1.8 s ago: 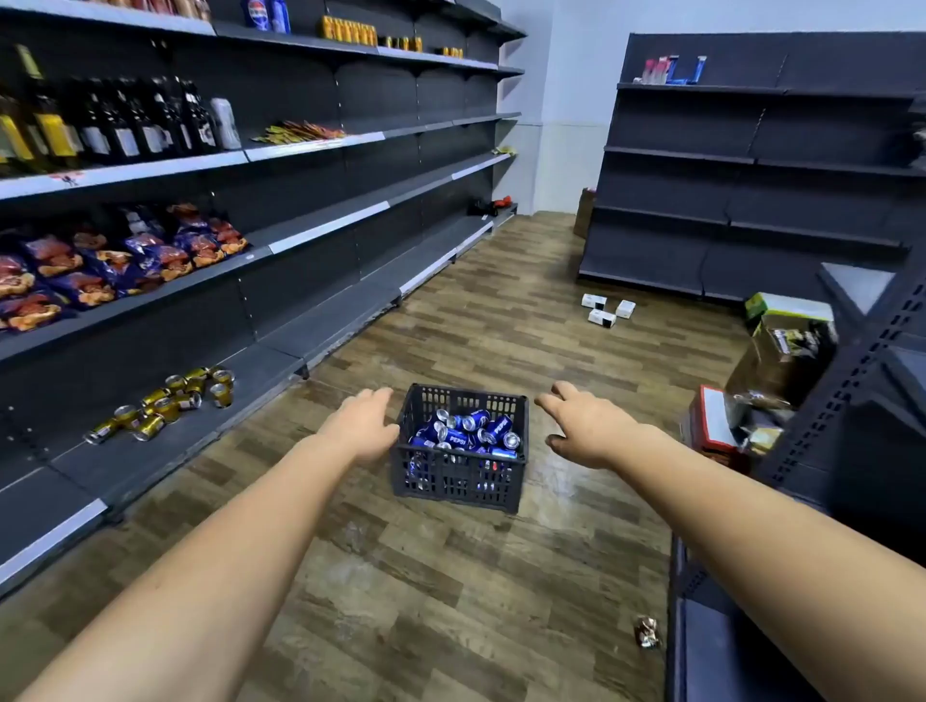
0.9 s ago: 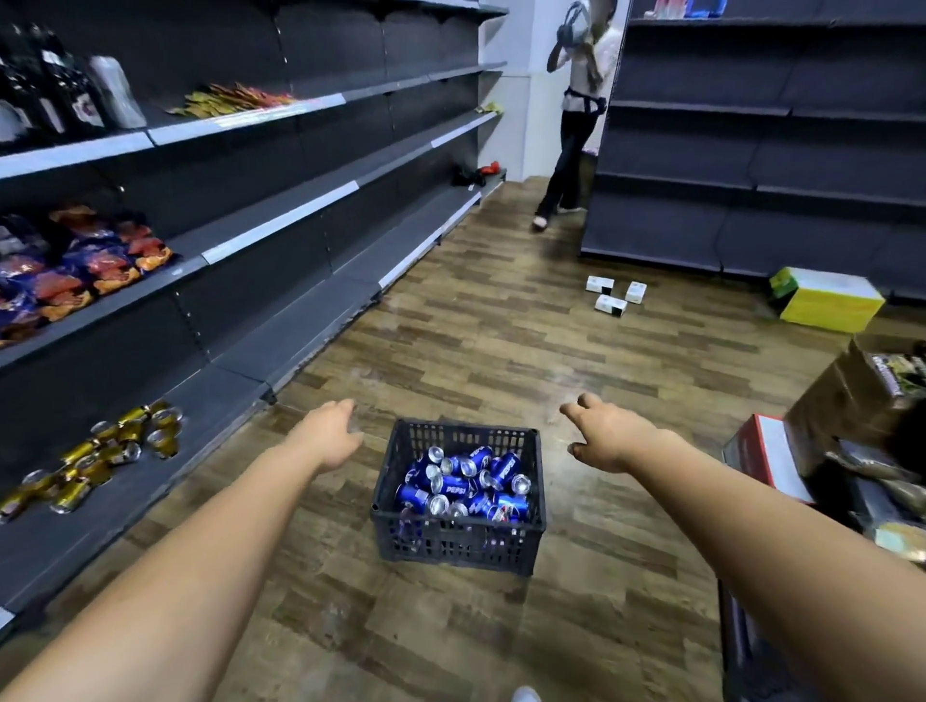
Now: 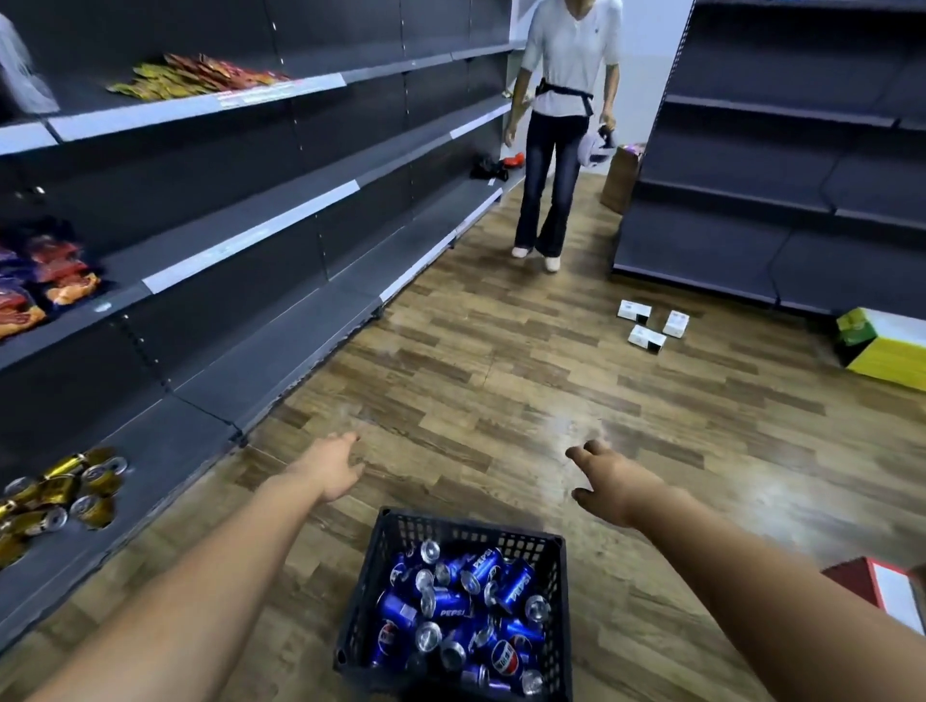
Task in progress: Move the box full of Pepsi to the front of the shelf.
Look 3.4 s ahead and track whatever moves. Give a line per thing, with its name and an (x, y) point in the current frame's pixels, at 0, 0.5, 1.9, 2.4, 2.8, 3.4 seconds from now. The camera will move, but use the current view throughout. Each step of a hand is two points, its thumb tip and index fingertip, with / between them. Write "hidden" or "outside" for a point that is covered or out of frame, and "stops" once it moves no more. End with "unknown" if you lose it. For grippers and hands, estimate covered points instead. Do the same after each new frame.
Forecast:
black plastic crate of Pepsi cans: (457, 614) (457, 614) (459, 613) (463, 609) (462, 608) (467, 549)
left hand: (365, 458)/(358, 425) (352, 465)/(345, 451) (370, 572)/(362, 574) (375, 570)/(353, 570) (377, 572)/(352, 565) (382, 509)/(369, 509)
right hand: (571, 486)/(566, 445) (502, 469)/(506, 448) (550, 610)/(569, 619) (556, 608)/(567, 617) (554, 607)/(564, 613) (565, 539)/(573, 542)

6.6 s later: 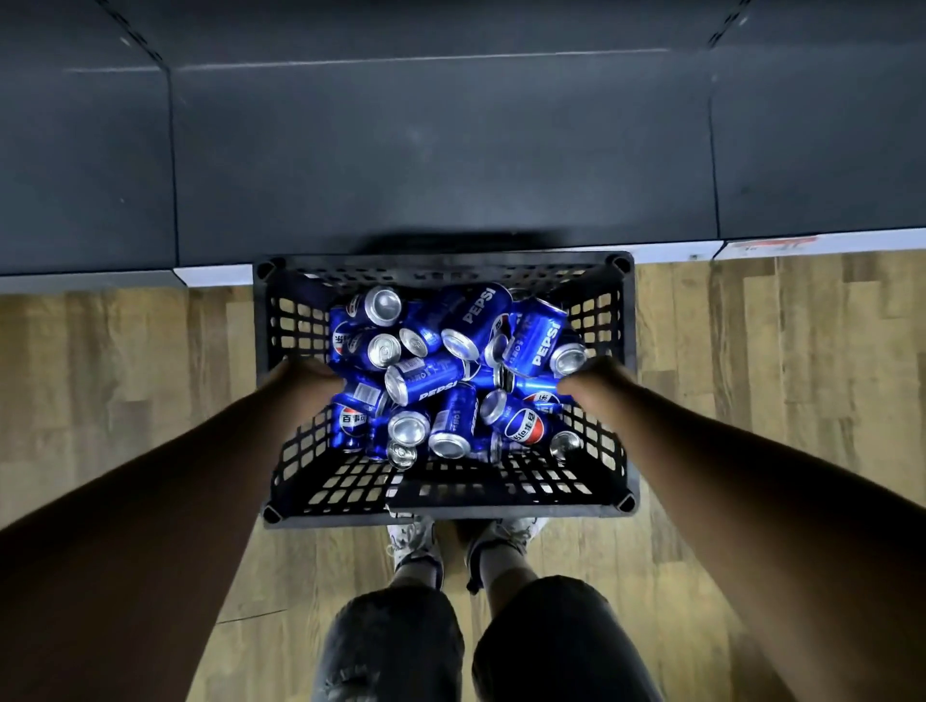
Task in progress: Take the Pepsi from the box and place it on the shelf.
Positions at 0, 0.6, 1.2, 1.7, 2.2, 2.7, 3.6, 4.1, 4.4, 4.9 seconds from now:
blue Pepsi can: (477, 321) (477, 321) (477, 320) (494, 345) (614, 447) hidden hidden hidden hidden hidden
left hand: (346, 378)/(336, 379) (440, 369)/(440, 378) (423, 354)/(422, 365) (417, 316)/(432, 336) (449, 279)/(457, 322) unknown
right hand: (557, 386)/(574, 388) (470, 345)/(494, 361) (456, 304)/(479, 326) (474, 338)/(491, 355) (555, 427)/(585, 427) unknown

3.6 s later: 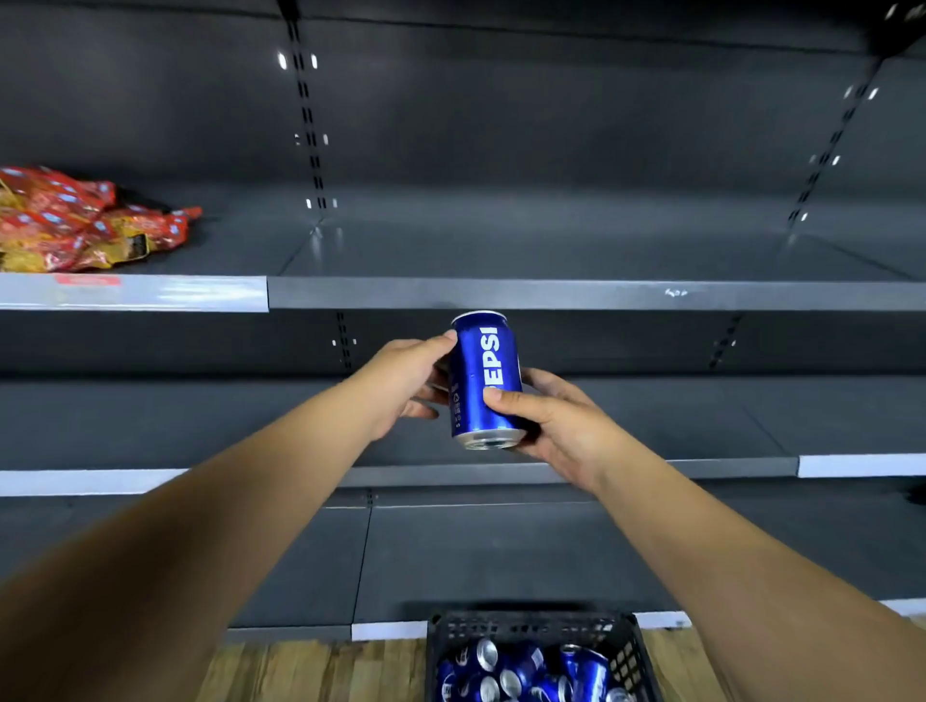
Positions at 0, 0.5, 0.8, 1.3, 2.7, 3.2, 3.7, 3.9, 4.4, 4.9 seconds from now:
blue Pepsi can: (485, 379) (488, 302) (483, 288) (469, 284) (422, 262) (479, 246) (461, 218) (424, 209) (361, 209) (344, 202)
left hand: (456, 334)/(463, 365) (500, 250)/(476, 284) (497, 239)/(475, 269) (482, 226)/(467, 265) (442, 172)/(431, 225) (488, 151)/(483, 216) (405, 195)/(409, 213) (375, 217)/(381, 221) (318, 204)/(328, 205) (314, 210)/(316, 205)
right hand: (480, 399)/(485, 373) (473, 334)/(505, 280) (461, 322)/(498, 260) (465, 320)/(453, 313) (398, 291)/(428, 253) (447, 282)/(468, 263) (429, 246)/(461, 233) (395, 234)/(428, 220) (336, 240)/(365, 219) (325, 234)/(351, 211)

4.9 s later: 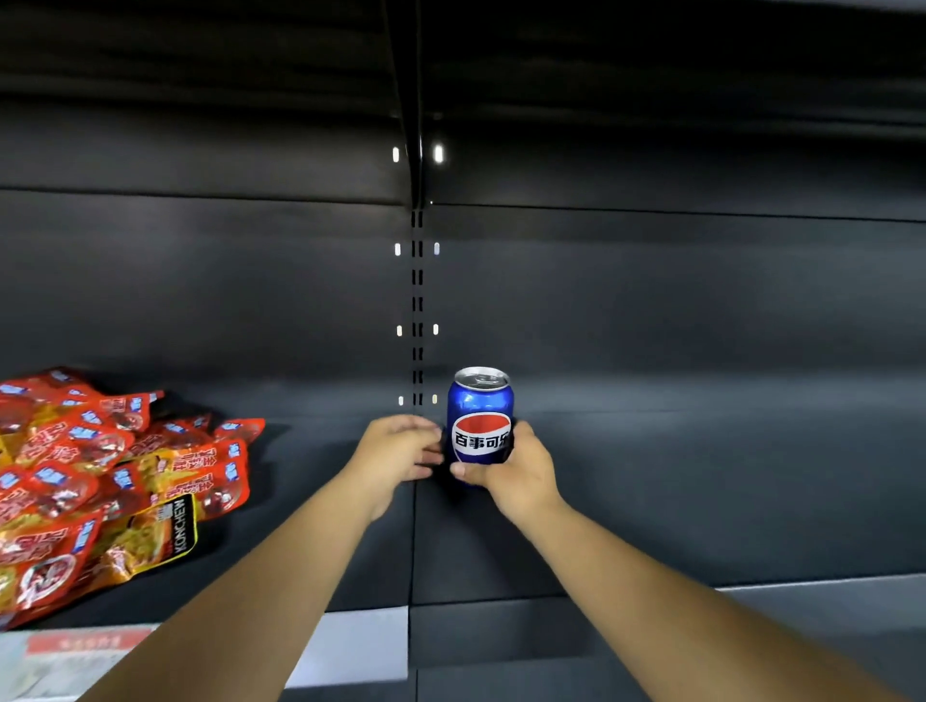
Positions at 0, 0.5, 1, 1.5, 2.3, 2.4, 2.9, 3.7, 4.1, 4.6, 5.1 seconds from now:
blue Pepsi can: (479, 424) (467, 393) (464, 389) (464, 386) (456, 380) stops
left hand: (436, 436)/(444, 433) (443, 433)/(450, 409) (429, 434)/(431, 417) (423, 430)/(431, 416) (495, 436)/(509, 414) (524, 438)/(540, 413) (706, 537)/(707, 496) (749, 669)/(721, 583) outside/(722, 687) outside outside
right hand: (452, 471)/(485, 434) (441, 432)/(472, 403) (445, 421)/(468, 397) (440, 423)/(471, 402) (548, 466)/(564, 398) (585, 478)/(590, 403) (854, 577)/(817, 474) outside outside outside outside

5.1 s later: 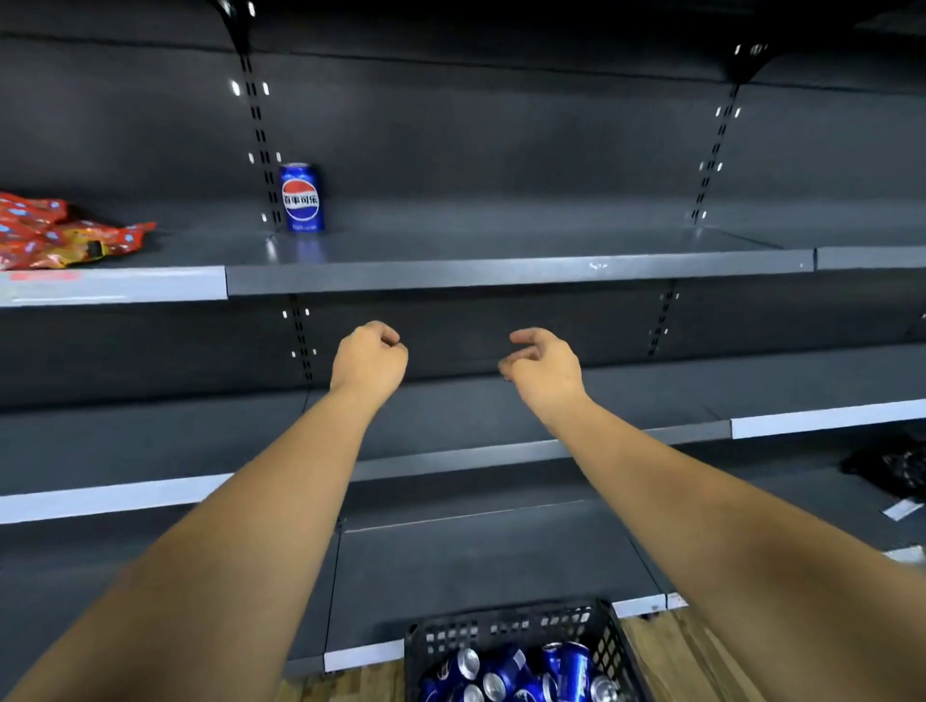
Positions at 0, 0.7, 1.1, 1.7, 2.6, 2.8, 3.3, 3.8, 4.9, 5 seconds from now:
left hand: (389, 344)/(398, 336) (419, 469)/(424, 459) (438, 536)/(437, 527) (437, 621)/(441, 613) (458, 692)/(462, 689) (457, 693)/(463, 696) (444, 677)/(453, 675) (441, 692)/(450, 685) (444, 683)/(455, 685) (446, 686)/(456, 688)
right hand: (508, 363)/(507, 336) (502, 494)/(504, 472) (481, 556)/(483, 538) (479, 626)/(473, 608) outside/(472, 700) outside/(469, 699) outside/(478, 692) outside/(513, 677) outside outside

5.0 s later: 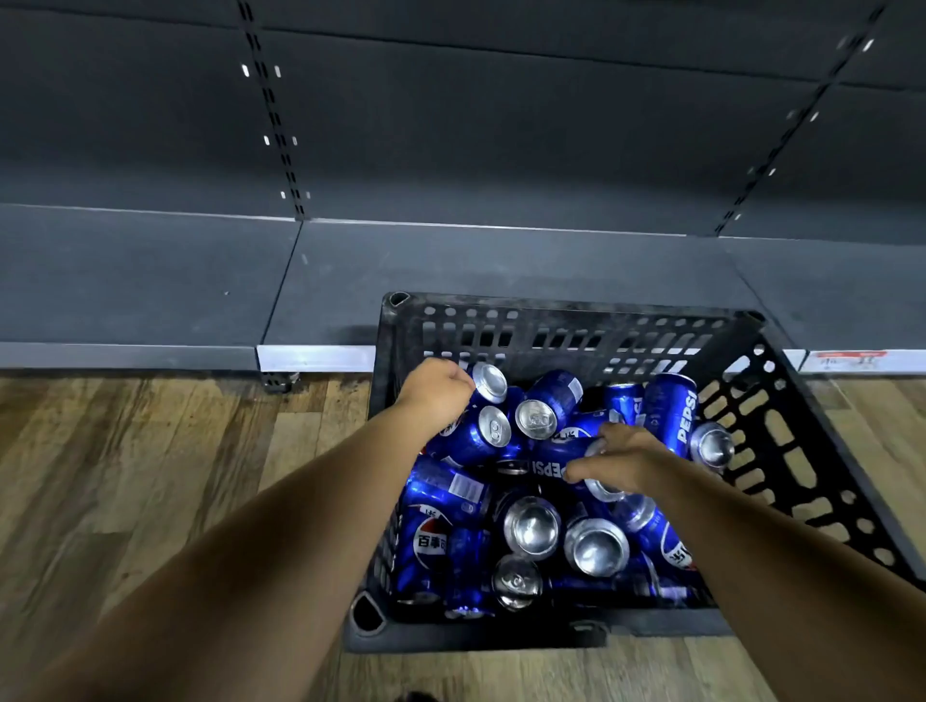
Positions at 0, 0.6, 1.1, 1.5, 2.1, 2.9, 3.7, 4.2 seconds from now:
blue Pepsi can: (576, 463) (628, 188) hidden hidden hidden hidden hidden hidden
left hand: (452, 387)/(472, 393) (500, 7)/(513, 44) unknown
right hand: (560, 473)/(588, 451) outside/(771, 61) unknown

